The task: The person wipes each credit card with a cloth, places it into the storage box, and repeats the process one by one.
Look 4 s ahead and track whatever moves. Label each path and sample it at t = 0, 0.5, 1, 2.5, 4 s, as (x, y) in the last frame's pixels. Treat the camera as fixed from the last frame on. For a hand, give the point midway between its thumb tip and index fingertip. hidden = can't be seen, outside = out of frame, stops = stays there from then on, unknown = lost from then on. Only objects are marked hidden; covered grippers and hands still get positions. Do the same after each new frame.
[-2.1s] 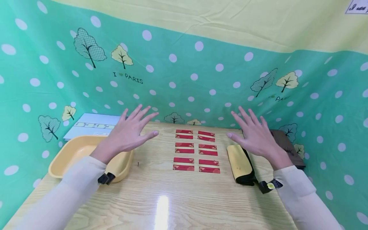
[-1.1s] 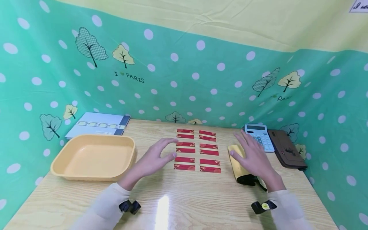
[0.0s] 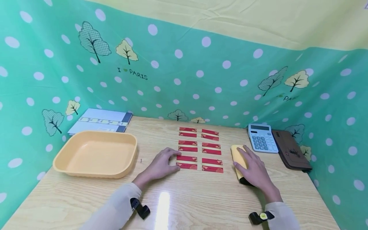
red credit card: (187, 162) (187, 162) (187, 161) (193, 140) (193, 142)
folded yellow and black cloth: (241, 164) (241, 164) (242, 164) (219, 151) (208, 156)
left hand: (178, 162) (178, 164) (179, 161) (183, 139) (189, 142)
right hand: (235, 155) (235, 157) (236, 156) (213, 144) (202, 149)

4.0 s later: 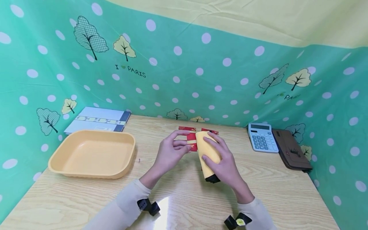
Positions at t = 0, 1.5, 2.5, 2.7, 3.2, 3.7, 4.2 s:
red credit card: (192, 142) (197, 141) (194, 136) (189, 132) (190, 135) stops
folded yellow and black cloth: (208, 156) (216, 154) (223, 151) (223, 151) (224, 151) (224, 151) (221, 152)
left hand: (188, 141) (188, 139) (182, 137) (179, 134) (179, 137) (177, 135) (178, 134)
right hand: (202, 149) (208, 146) (216, 142) (217, 142) (217, 142) (217, 142) (214, 144)

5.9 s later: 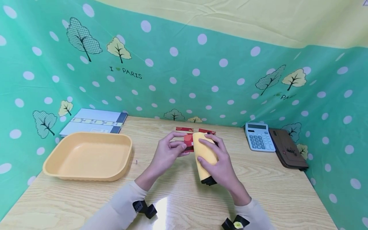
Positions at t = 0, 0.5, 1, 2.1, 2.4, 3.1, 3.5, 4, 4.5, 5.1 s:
red credit card: (190, 142) (187, 142) (189, 143) (182, 137) (158, 133) (116, 146) (108, 151) (107, 155) (107, 153) (112, 155)
folded yellow and black cloth: (205, 157) (201, 160) (204, 158) (226, 151) (227, 151) (228, 151) (228, 151) (229, 151) (230, 151) (232, 150)
left hand: (184, 142) (186, 143) (185, 143) (167, 133) (143, 127) (99, 138) (93, 143) (94, 146) (93, 146) (91, 142)
right hand: (197, 151) (193, 154) (197, 152) (219, 142) (220, 141) (221, 141) (221, 141) (222, 141) (223, 141) (225, 140)

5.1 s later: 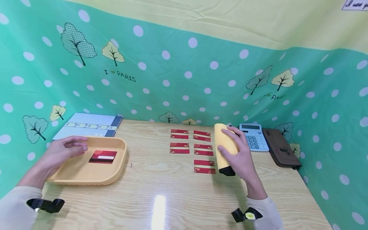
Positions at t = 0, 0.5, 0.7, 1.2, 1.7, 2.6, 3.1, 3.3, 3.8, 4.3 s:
red credit card: (204, 167) (204, 167) (204, 167) (204, 167) (204, 167) (204, 167) (205, 166) (203, 165) (199, 162) (192, 149)
folded yellow and black cloth: (226, 149) (237, 146) (241, 145) (247, 144) (249, 144) (248, 144) (248, 144) (248, 144) (247, 144) (240, 146)
left hand: (85, 146) (126, 138) (149, 141) (179, 150) (192, 160) (196, 166) (195, 167) (194, 166) (189, 162) (182, 150)
right hand: (219, 140) (231, 135) (236, 135) (243, 133) stops

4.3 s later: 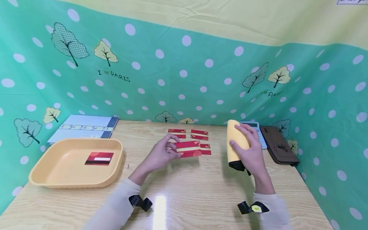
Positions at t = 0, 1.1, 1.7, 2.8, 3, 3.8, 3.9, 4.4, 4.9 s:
red credit card: (188, 149) (184, 144) (184, 144) (181, 147) (183, 147) (184, 141) (185, 141) (184, 143) (181, 145)
folded yellow and black cloth: (237, 145) (206, 156) (202, 158) (196, 161) (200, 159) (214, 152) (215, 151) stops
left hand: (178, 150) (172, 143) (175, 145) (178, 147) (177, 146) (171, 144) (172, 144) (171, 144) (169, 142)
right hand: (232, 134) (198, 148) (194, 151) (188, 154) (192, 151) (205, 143) (206, 142) (209, 141) (210, 140)

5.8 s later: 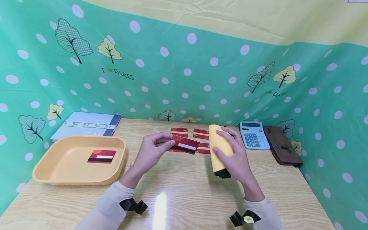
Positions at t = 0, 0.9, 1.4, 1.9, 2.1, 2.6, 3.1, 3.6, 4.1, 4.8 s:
red credit card: (186, 144) (187, 141) (189, 141) (189, 143) (189, 144) (189, 144) (189, 143) (192, 142) (172, 144) (119, 147)
folded yellow and black cloth: (221, 151) (215, 153) (211, 155) (206, 158) (204, 158) (200, 161) (204, 157) (215, 152) (224, 149) (227, 148)
left hand: (172, 141) (174, 139) (177, 139) (183, 141) (185, 142) (185, 143) (184, 142) (178, 140) (157, 139) (102, 143)
right hand: (214, 141) (207, 145) (203, 146) (197, 150) (196, 151) (191, 154) (196, 150) (207, 143) (217, 139) (221, 137)

